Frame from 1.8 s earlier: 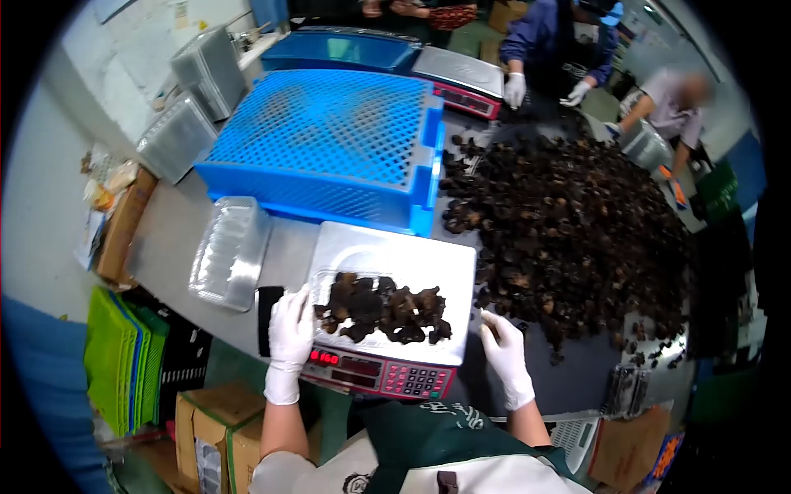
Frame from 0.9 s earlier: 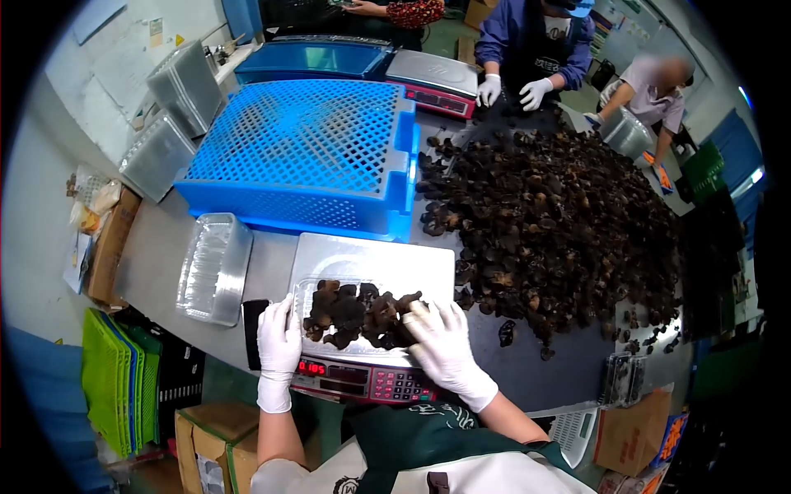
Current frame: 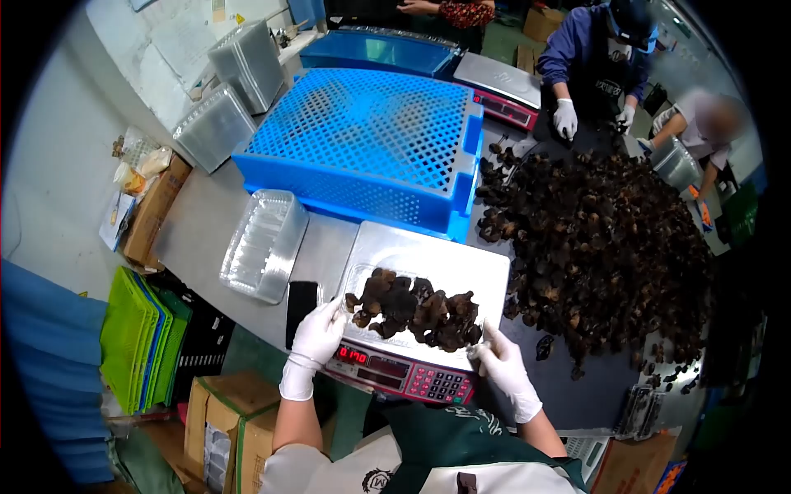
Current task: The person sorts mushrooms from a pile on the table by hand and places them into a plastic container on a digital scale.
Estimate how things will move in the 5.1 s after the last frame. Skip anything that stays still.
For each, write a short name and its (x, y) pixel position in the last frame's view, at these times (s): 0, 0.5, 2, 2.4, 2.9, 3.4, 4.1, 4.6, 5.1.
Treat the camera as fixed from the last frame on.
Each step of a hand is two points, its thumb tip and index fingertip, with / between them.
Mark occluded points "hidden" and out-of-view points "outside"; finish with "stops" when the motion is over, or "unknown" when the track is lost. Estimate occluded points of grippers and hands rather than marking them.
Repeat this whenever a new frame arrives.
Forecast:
clear plastic tray filled with mushrooms: (412, 311) (393, 199) (348, 83) stops
clear plastic tray: (263, 245) (263, 245) hidden hidden (401, 292) (394, 293) stops
left hand: (340, 317)/(340, 300) (321, 218)/(322, 208) (276, 232)/(274, 233) (265, 232)/(262, 229) (387, 337)/(392, 323) (550, 309)/(553, 278) (523, 379)/(529, 348) (501, 397)/(511, 370) (493, 417)/(512, 397)
right hand: (480, 348)/(484, 323) (461, 215)/(462, 197) (522, 381)/(516, 374) (512, 387)/(504, 382) (552, 382)/(552, 375) (548, 336)/(561, 317) (557, 385)/(565, 366) (553, 377)/(553, 369) (537, 373)/(543, 362)

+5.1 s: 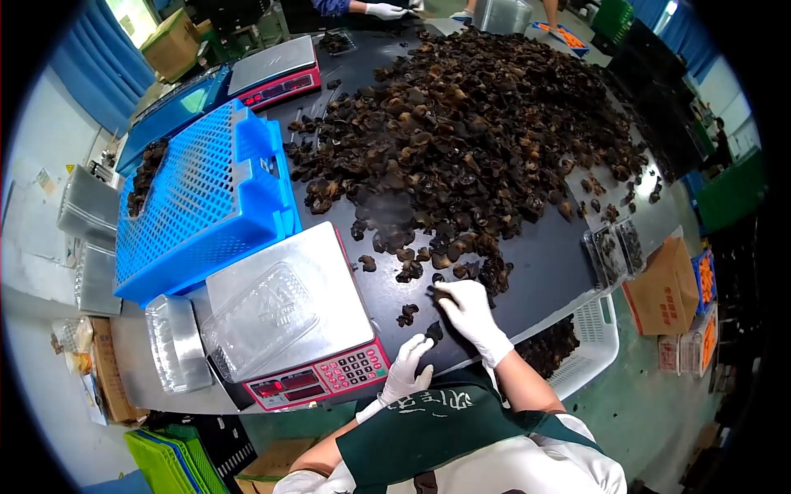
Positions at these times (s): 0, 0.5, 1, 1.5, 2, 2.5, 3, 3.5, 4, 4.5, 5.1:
left hand: (429, 368)/(430, 340) (423, 334)/(425, 311) (409, 277)/(410, 266) (462, 300)/(461, 282) (412, 263)/(392, 238) (429, 333)/(417, 304) (442, 344)/(437, 320) (431, 342)/(429, 322) (431, 277)/(434, 255) (414, 311)/(424, 300) (414, 317)/(416, 298)
right hand: (443, 301)/(440, 287) (566, 310)/(572, 295) (467, 333)/(465, 308) (460, 324)/(453, 307) (471, 328)/(462, 312) (417, 253)/(410, 247) (394, 271)/(386, 263) (508, 287)/(509, 292) (487, 298)/(488, 277) (482, 274)/(477, 267) (460, 344)/(451, 339)

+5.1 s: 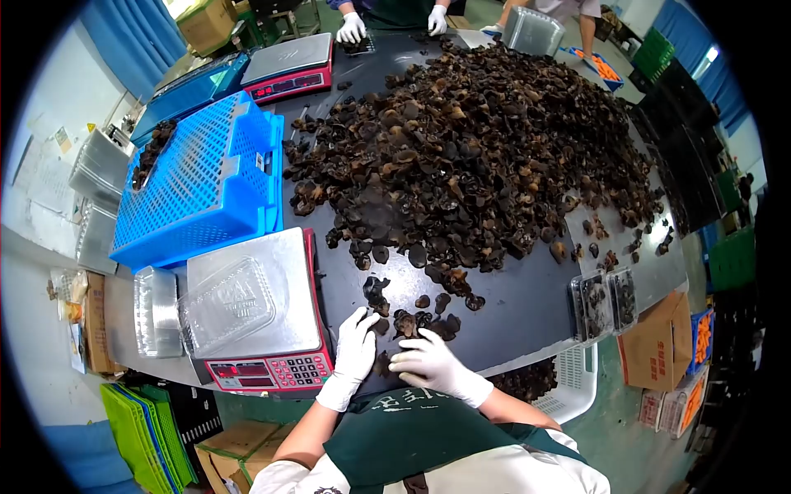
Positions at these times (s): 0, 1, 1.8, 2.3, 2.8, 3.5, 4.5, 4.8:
handful of dark mushrooms: hidden (369, 344) (371, 340) (365, 341) (363, 348) (373, 346) (382, 303) (379, 299)
clump of brown mushrooms: (417, 361) (417, 361) (417, 361) (417, 361) (417, 361) (412, 363) (408, 312) (412, 318)
left hand: (369, 334)/(374, 316) (361, 376)/(380, 339) (379, 389)/(378, 332) (371, 378)/(366, 324) (359, 360)/(350, 320) (393, 371)/(369, 317) (380, 287)/(382, 280) (372, 289)/(371, 284)
right hand: (404, 371)/(397, 364) (482, 340)/(472, 332) (434, 387)/(440, 358) (422, 344)/(430, 318) (476, 340)/(475, 332) (412, 384)/(408, 336) (409, 323)/(406, 294) (409, 322)/(410, 310)

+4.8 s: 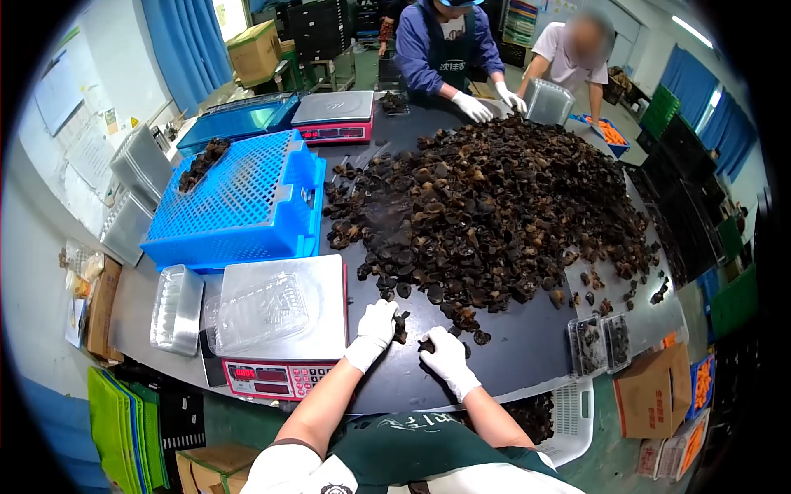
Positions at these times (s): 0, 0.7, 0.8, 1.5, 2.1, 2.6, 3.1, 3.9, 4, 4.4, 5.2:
white plastic basket of mushroom scraps: (548, 421) (548, 421) (548, 421) (548, 421) (548, 421) (548, 421) (548, 421) (548, 421) (548, 421) (548, 421) (522, 424)
handful of dark mushrooms: (399, 327) (231, 310) (241, 311) hidden hidden hidden hidden hidden hidden hidden hidden
clump of brown mushrooms: (426, 346) (281, 304) (258, 306) hidden hidden hidden hidden hidden hidden hidden hidden
left hand: (394, 317)/(393, 313) (227, 312)/(225, 302) (237, 312)/(236, 303) (243, 324)/(237, 305) (424, 385)/(422, 354) unknown
right hand: (424, 349)/(426, 338) (275, 315)/(271, 300) (255, 317)/(249, 301) (475, 344)/(480, 333) (518, 359)/(521, 360) (520, 359)/(520, 362) (523, 358)/(520, 363) (512, 389)/(518, 375) (512, 389)/(519, 375) (514, 390)/(519, 375) (442, 464)/(437, 460)

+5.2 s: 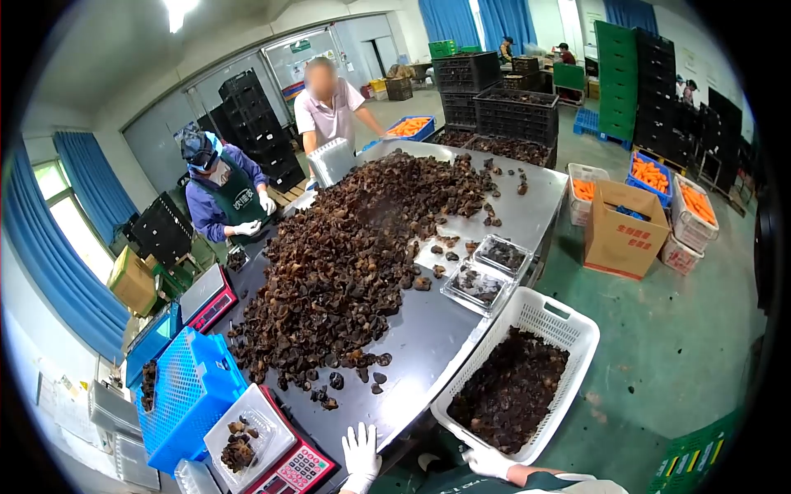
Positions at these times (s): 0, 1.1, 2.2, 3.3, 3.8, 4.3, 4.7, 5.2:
white plastic basket of mushroom scraps: (514, 377) (520, 384) (518, 355) stops
small bunch of brown mushrooms: hidden (359, 360) (359, 360) (369, 359) (424, 353) (390, 384) (348, 429) (337, 422)
left hand: (375, 455)/(371, 427) (377, 457)/(370, 426) (379, 456)/(385, 433) (378, 452)/(386, 435) (337, 394)/(319, 376) (356, 411)/(344, 391) (339, 423)/(338, 413) (334, 421)/(324, 402)
right hand: (469, 461)/(466, 461) (477, 480)/(481, 482) (407, 385)/(416, 388) (380, 361)/(381, 354) (427, 348)/(424, 343) (387, 378)/(381, 371) (419, 354)/(413, 346) (382, 384)/(375, 383)

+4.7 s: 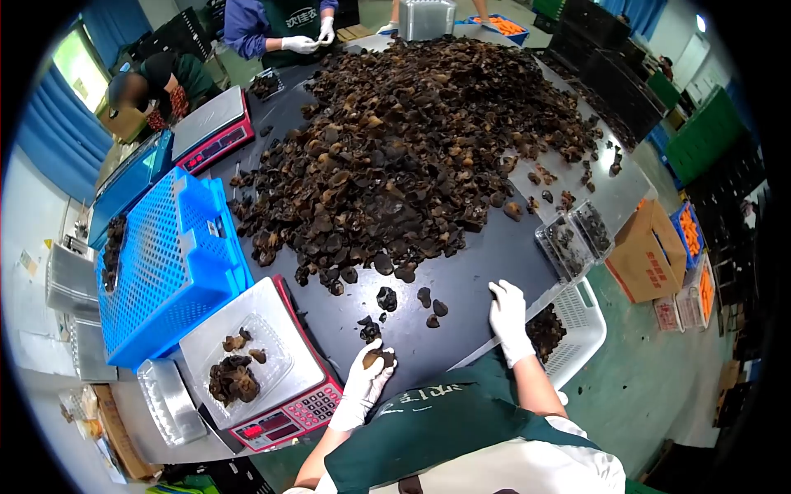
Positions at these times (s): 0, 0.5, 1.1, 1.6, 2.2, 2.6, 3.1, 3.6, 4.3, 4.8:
small bunch of brown mushrooms: (379, 359) (378, 356) (385, 370) (383, 375) (367, 381) (218, 367) hidden hidden hidden hidden
black mushroom piece: (387, 299) (387, 299) (387, 299) (394, 305) (361, 326) (256, 360) (276, 356) stops
left hand: (381, 360)/(377, 340) (388, 366)/(373, 332) (382, 373)/(384, 354) (392, 373)/(394, 361) (379, 383)/(377, 373) (196, 375)/(195, 358) (252, 364)/(239, 343) (245, 354)/(243, 352) (390, 376)/(384, 353) (377, 349)/(377, 341)
right hand: (495, 299)/(493, 288) (447, 322)/(438, 319) (453, 311)/(451, 296) (396, 296)/(388, 296) (347, 310)/(346, 308) (248, 373)/(236, 367) (341, 330)/(334, 326) (365, 344)/(359, 340) (506, 334)/(517, 330) (432, 316)/(432, 297)

